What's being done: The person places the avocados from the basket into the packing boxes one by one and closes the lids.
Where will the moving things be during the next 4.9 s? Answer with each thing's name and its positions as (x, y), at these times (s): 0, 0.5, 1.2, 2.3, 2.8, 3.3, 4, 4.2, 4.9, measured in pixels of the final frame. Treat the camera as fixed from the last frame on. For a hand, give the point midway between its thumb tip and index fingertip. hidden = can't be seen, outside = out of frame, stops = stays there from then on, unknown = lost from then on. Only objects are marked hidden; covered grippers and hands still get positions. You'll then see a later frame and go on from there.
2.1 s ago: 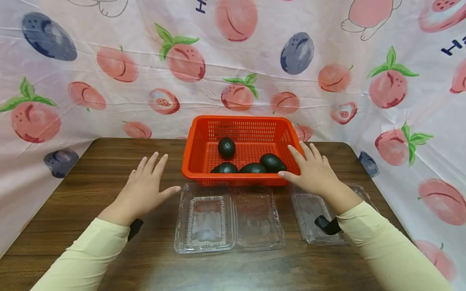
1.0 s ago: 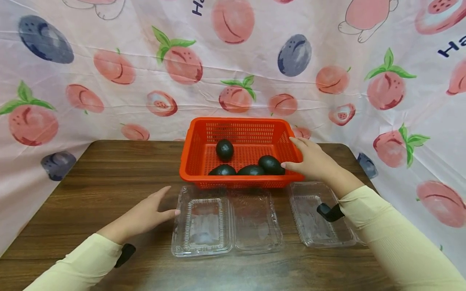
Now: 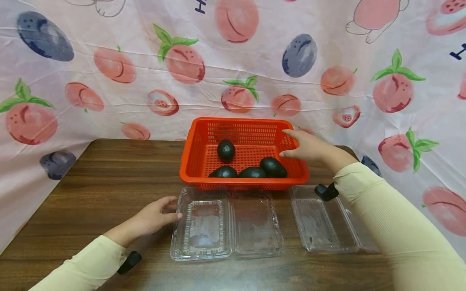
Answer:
left hand: (172, 206) (171, 210) (174, 212) (174, 215) stops
right hand: (273, 142) (269, 143) (266, 145) (259, 153) (258, 160) (260, 165) (260, 166) (259, 165) (256, 160)

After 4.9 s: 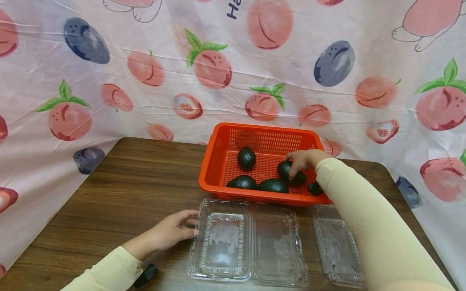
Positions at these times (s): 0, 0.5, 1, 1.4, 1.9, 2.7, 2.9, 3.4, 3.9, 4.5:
dark green avocado: (291, 173) (290, 162) (292, 157) (291, 157) (287, 163) (279, 176) (276, 181) (263, 196) (250, 207) (238, 216)
right hand: (278, 170) (278, 160) (279, 155) (278, 155) (275, 162) (267, 175) (264, 181) (251, 197) (238, 206) (228, 215)

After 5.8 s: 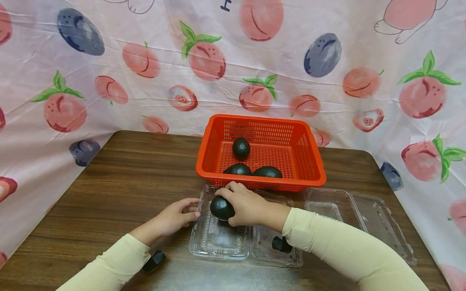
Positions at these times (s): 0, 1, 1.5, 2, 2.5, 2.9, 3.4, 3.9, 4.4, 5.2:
right hand: (214, 207) (215, 208) (214, 207) (213, 207) (215, 205) (216, 205) (217, 201) (220, 195) (226, 185) (230, 167)

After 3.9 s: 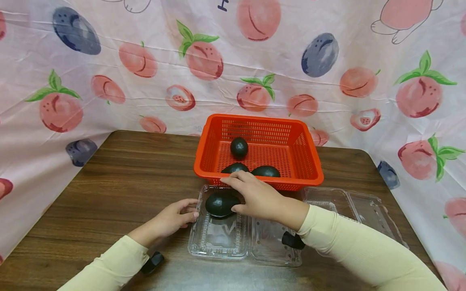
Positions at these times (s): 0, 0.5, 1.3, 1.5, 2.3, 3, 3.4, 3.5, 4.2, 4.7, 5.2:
right hand: (218, 194) (224, 184) (228, 166) (232, 161) (250, 149) (256, 145) (258, 148) (258, 149) (258, 156) (256, 163) (255, 169)

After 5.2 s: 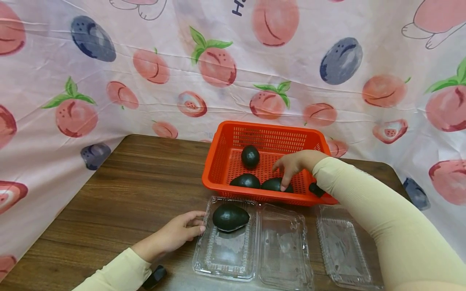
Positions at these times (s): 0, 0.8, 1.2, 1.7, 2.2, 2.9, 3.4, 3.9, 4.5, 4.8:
dark green avocado: (277, 186) (277, 188) (277, 186) (276, 185) (277, 182) (278, 170) (281, 166) (285, 165) (281, 172) (279, 180)
right hand: (267, 179) (265, 185) (266, 187) (267, 185) (268, 179) (269, 169) (273, 165) (276, 165) (273, 172) (270, 180)

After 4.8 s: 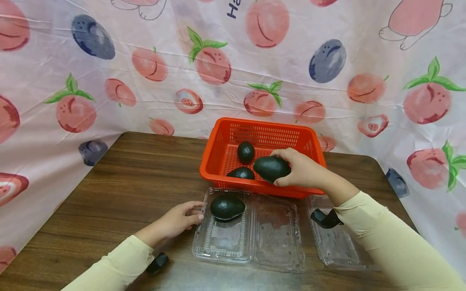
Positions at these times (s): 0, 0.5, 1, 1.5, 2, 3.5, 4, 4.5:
dark green avocado: (272, 170) (263, 184) (250, 198) (235, 209) (232, 221) (224, 235) stops
right hand: (264, 170) (255, 185) (242, 198) (230, 211) (225, 221) (218, 231) stops

